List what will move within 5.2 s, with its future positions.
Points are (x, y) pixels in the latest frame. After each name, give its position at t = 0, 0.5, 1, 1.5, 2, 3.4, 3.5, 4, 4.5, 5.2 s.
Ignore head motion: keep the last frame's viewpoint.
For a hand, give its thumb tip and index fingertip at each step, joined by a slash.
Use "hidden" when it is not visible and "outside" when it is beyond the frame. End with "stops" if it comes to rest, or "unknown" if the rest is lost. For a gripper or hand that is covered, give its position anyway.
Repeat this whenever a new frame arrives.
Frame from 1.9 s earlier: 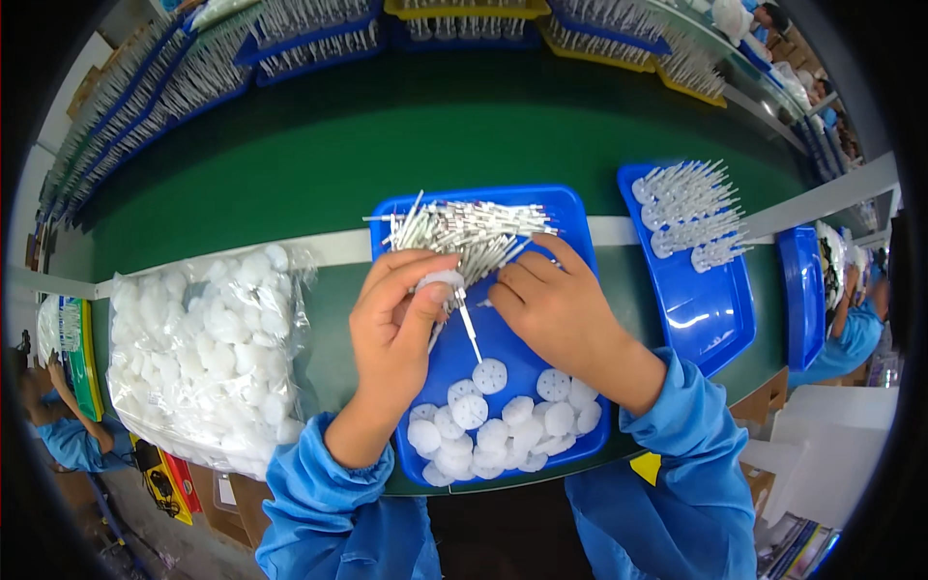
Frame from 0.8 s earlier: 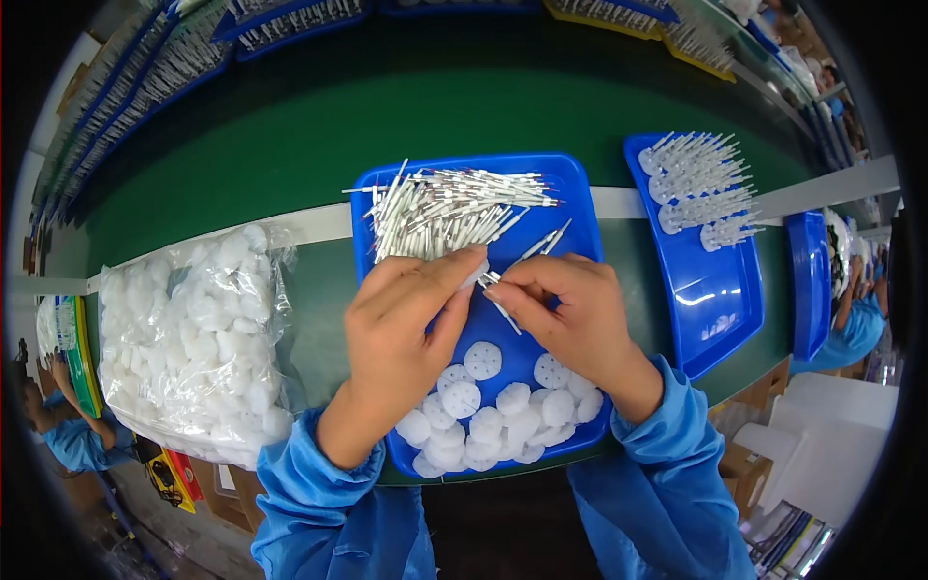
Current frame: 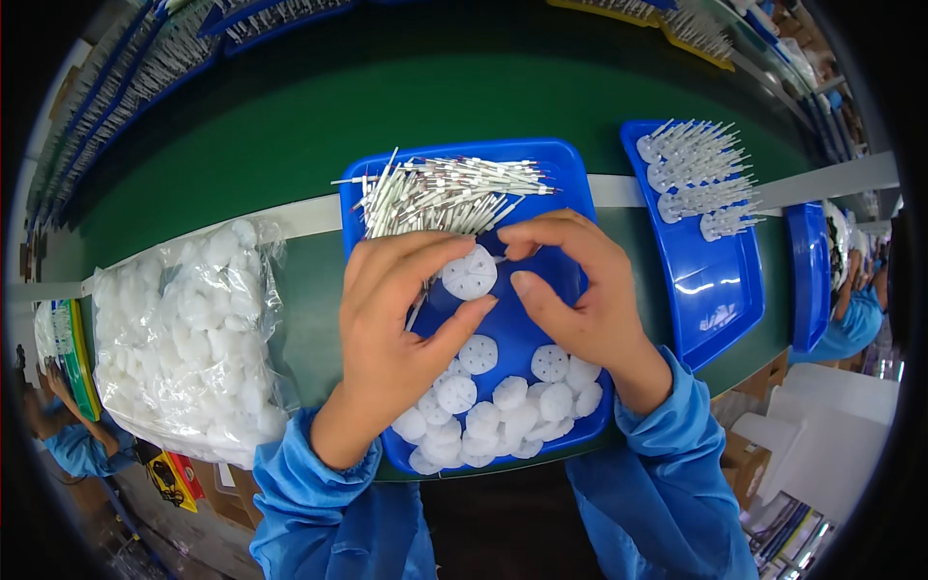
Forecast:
white perforated plastic disc: (468, 273) (488, 287) (491, 290) (455, 287) (438, 262) (466, 274) (466, 276) (474, 281) (487, 290) (501, 307)
thin white wire stick: hidden hidden hidden (523, 244) (520, 239) (489, 268) (489, 268) hidden hidden hidden
left hand: (474, 301)/(465, 246) (484, 307)/(496, 261) (487, 311)/(497, 263) (468, 306)/(477, 271) (449, 269)/(458, 230) (458, 297)/(468, 252) (461, 302)/(467, 258) (483, 311)/(474, 252) (490, 315)/(497, 262) (497, 329)/(512, 280)
right hand: (504, 283)/(507, 243) (499, 299)/(504, 261) (508, 297)/(505, 260) (560, 245)/(559, 232) (551, 250)/(544, 237) (495, 277)/(507, 274) (493, 280)/(506, 279) (507, 286)/(505, 249) (507, 300)/(507, 264) (514, 289)/(514, 276)

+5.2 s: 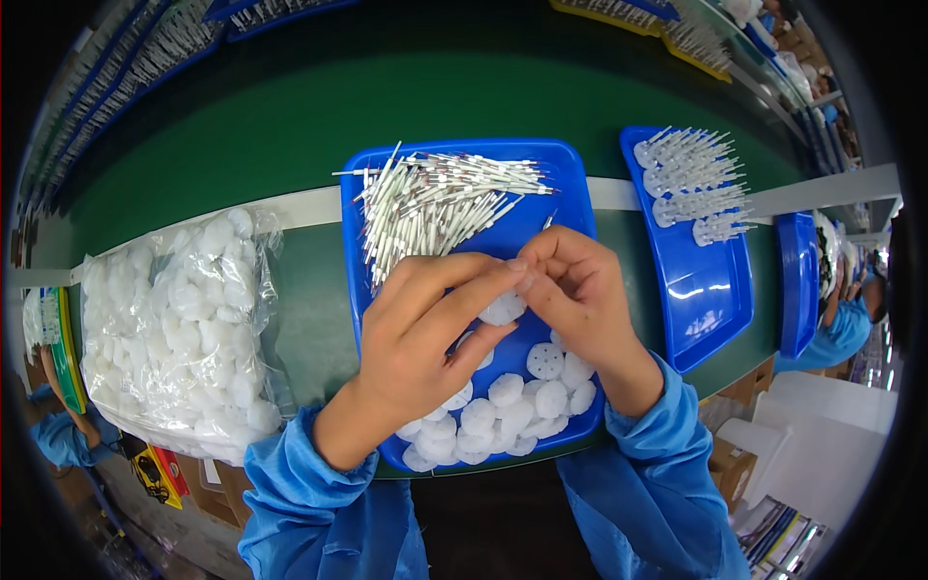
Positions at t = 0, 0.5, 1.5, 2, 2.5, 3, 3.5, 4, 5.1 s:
white perforated plastic disc: (502, 303) (454, 274) (458, 258) (469, 267) (480, 274) (484, 283) (495, 290) (497, 292) (454, 262)
thin white wire stick: (548, 223) (523, 252) (499, 268) (499, 261) (509, 265) hidden hidden hidden hidden
left hand: (496, 325)/(514, 276) (456, 277)/(468, 239) (450, 281)/(463, 240) (465, 291)/(472, 244) (493, 308)/(475, 245) (482, 300)/(495, 262) (478, 305)/(502, 262) (479, 306)/(506, 263) (439, 286)/(446, 229)
right hand: (514, 286)/(515, 273) (549, 258)/(536, 249) (499, 288)/(499, 263) (499, 274)/(513, 267) (502, 282)/(507, 253) (501, 297)/(499, 256) (513, 297)/(509, 267) (506, 300)/(510, 273) (502, 294)/(501, 279)

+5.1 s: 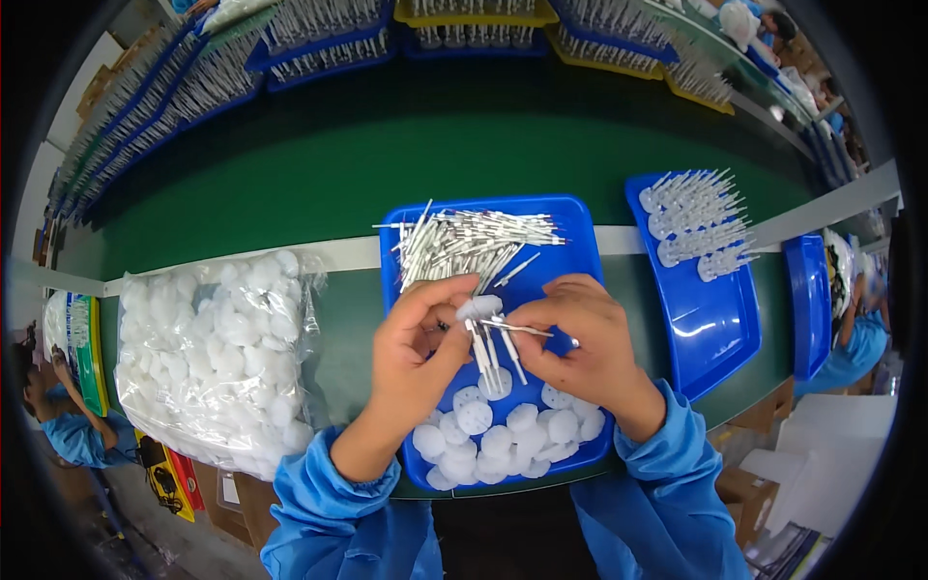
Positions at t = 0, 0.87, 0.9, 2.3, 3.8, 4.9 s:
white perforated plastic disc: (478, 307) (469, 302) (467, 303) (491, 329) (525, 335) (520, 330)
left hand: (465, 328)/(472, 278) (461, 321)/(471, 286) (461, 321)/(471, 287) (493, 350)/(498, 306) (483, 365)/(512, 301) (481, 342)/(490, 322)
right hand: (519, 335)/(518, 321) (513, 329)/(511, 313) (512, 329)/(512, 314) (513, 339)/(512, 301) (552, 348)/(550, 333) (554, 335)/(561, 327)

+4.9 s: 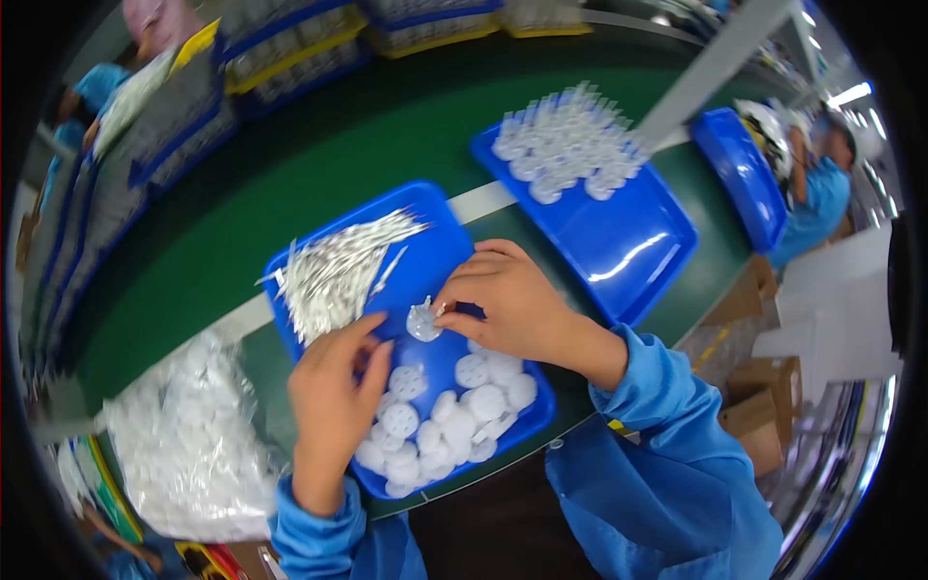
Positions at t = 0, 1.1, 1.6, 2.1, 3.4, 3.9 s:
white perforated plastic disc: (423, 322) (585, 199) stops
white perforated plastic disc: (407, 381) (407, 381) (407, 381) (407, 381) (350, 318) (347, 324)
thin white wire stick: (389, 270) (389, 270) (389, 270) (389, 270) hidden (392, 320)
left hand: (385, 347)/(384, 326) (369, 372)/(375, 361) (365, 373)/(373, 362) (365, 381)/(371, 370) (359, 335)/(347, 301) (363, 335)/(342, 296)
right hand: (454, 315)/(456, 305) (594, 162)/(587, 154) (604, 158)/(607, 152) (597, 242)/(599, 224) (422, 278)/(415, 273) (406, 330)/(397, 309)

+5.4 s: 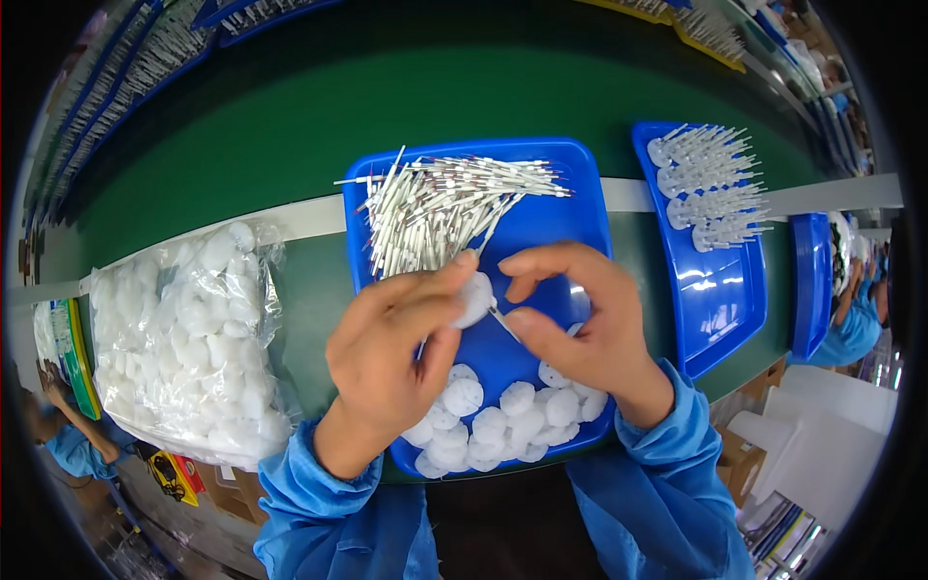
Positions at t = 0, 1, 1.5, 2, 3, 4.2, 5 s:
white perforated plastic disc: (473, 299) (496, 315) (465, 318) (419, 278) (424, 275) (441, 279) (446, 275)
thin white wire stick: (506, 325) (501, 345) (498, 355) (462, 331) (460, 334) (488, 338) (487, 320)
left hand: (452, 310)/(460, 288) (478, 342)/(482, 337) (455, 325)/(467, 305) (424, 289)/(409, 260) (430, 286)/(426, 253) (445, 299)/(439, 250) (442, 292)/(445, 250)
right hand: (501, 315)/(504, 268) (507, 334)/(497, 291) (554, 204)/(550, 193) (551, 231)/(541, 219) (523, 288)/(516, 271) (498, 307)/(499, 288) (490, 301)/(493, 283)

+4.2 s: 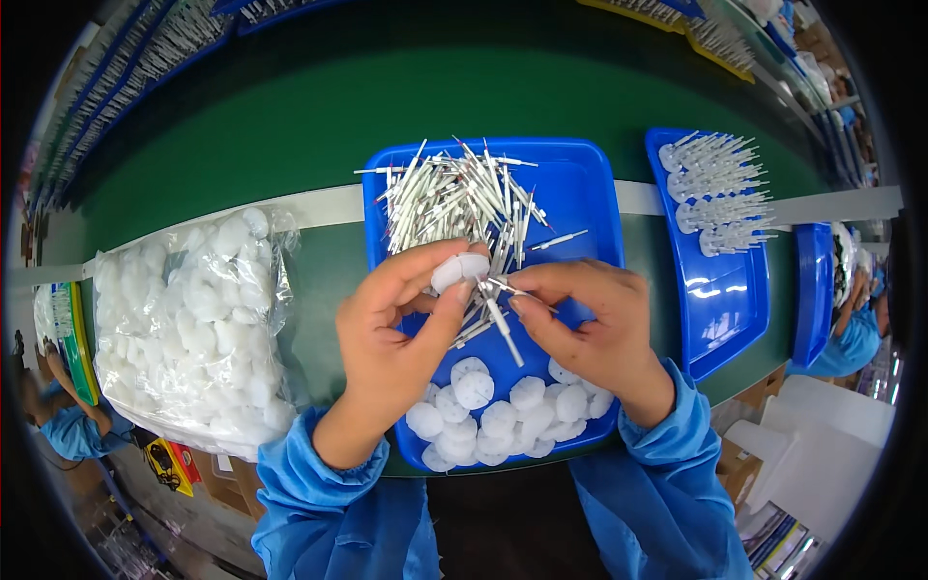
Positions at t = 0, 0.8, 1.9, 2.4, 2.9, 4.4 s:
white perforated plastic disc: (460, 271) (463, 268) (482, 293) (498, 313) (512, 326) (463, 268)
thin white wire stick: (521, 294) (520, 294) (502, 280) hidden hidden hidden
thin white wire stick: (560, 239) (560, 239) (560, 239) (560, 239) (560, 239) (504, 287)
left hand: (462, 292)/(458, 242) (458, 285)/(465, 242) (471, 311)/(479, 265) (481, 325)/(474, 325) (487, 335)/(482, 336) (458, 290)/(470, 244)
right hand: (514, 301)/(516, 282) (506, 296)/(510, 277) (502, 295)/(516, 287) (509, 320)/(508, 284) (518, 315)/(522, 293) (517, 311)/(518, 288)

